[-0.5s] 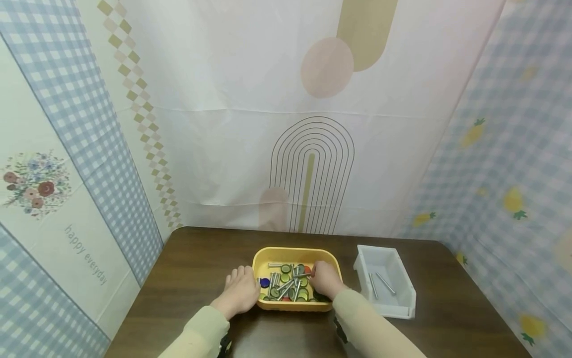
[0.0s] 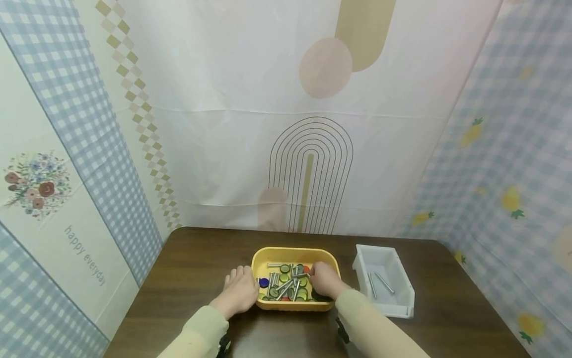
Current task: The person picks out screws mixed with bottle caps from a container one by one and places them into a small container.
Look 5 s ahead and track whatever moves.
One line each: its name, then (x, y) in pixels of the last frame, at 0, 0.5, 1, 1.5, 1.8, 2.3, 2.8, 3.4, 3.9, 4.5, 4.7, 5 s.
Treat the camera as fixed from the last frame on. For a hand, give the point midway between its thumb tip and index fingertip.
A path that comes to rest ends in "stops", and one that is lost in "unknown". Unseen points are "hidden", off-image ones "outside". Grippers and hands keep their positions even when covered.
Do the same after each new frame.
silver screw: (311, 278) (312, 272) (313, 273) (311, 272) (311, 274) (312, 276) (312, 277) (312, 277) (317, 273) (346, 269) (360, 267) (376, 269)
right hand: (314, 278) (312, 267) (312, 266) (310, 265) (310, 266) (311, 269) (310, 270) (311, 269) (318, 264) (346, 259) (360, 256) (377, 260)

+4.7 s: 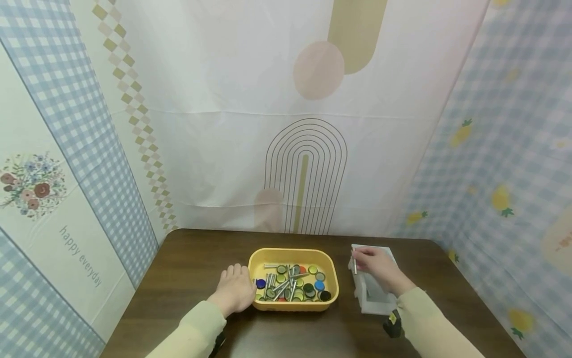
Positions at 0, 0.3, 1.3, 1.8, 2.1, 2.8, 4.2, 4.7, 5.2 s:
silver screw: (355, 262) (370, 263) (368, 284) (374, 284) stops
right hand: (355, 251) (371, 255) (370, 277) (371, 269) (364, 251) (312, 264) (301, 275) (303, 274) (304, 269)

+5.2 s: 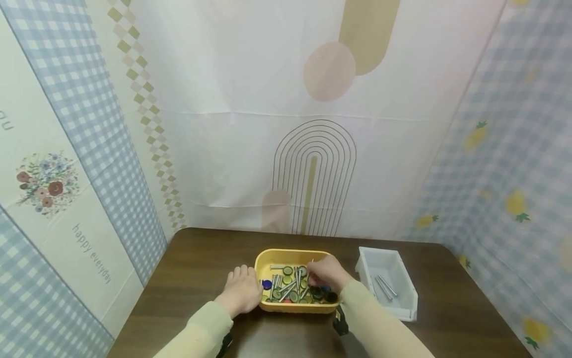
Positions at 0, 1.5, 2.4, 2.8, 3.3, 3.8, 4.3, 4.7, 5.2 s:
silver screw: (311, 271) (315, 266) (350, 258) (370, 261) (377, 282) (375, 285) (375, 287) (380, 289) (380, 289)
right hand: (311, 270) (316, 265) (350, 257) (371, 260) (383, 283) (382, 286) (385, 284) (369, 257) (311, 262)

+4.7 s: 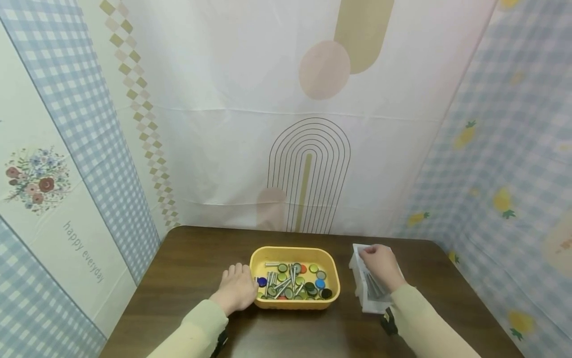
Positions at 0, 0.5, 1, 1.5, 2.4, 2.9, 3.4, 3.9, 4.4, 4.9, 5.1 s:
silver screw: (291, 275) (291, 275) (291, 275) (291, 277) (292, 278) (295, 275) (295, 271) (296, 267) (296, 263) (303, 262) (305, 263)
right hand: (362, 254) (306, 260) (294, 270) (293, 274) (296, 272) (301, 271) (298, 271) (297, 269) (298, 263) (303, 259) (305, 259)

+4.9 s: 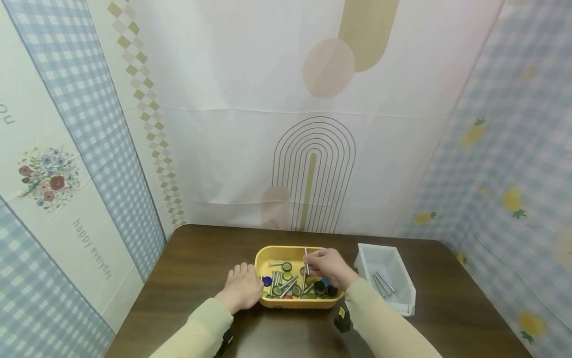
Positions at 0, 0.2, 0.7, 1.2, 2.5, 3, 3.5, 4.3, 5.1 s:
silver screw: (307, 262) (308, 262) (327, 253) (358, 250) (373, 283) hidden hidden hidden (375, 283)
right hand: (307, 258) (309, 258) (327, 250) (358, 245) (381, 286) unknown

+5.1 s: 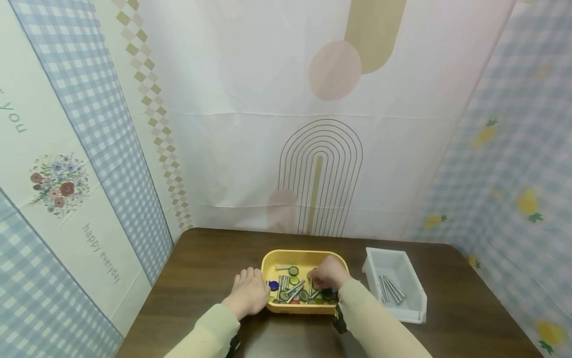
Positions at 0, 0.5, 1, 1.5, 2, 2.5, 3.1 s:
silver screw: (312, 282) (312, 282) (311, 281) (310, 279) (315, 272) (320, 269) (332, 263)
right hand: (314, 277) (315, 279) (315, 279) (316, 278) (317, 270) (321, 266) (333, 258)

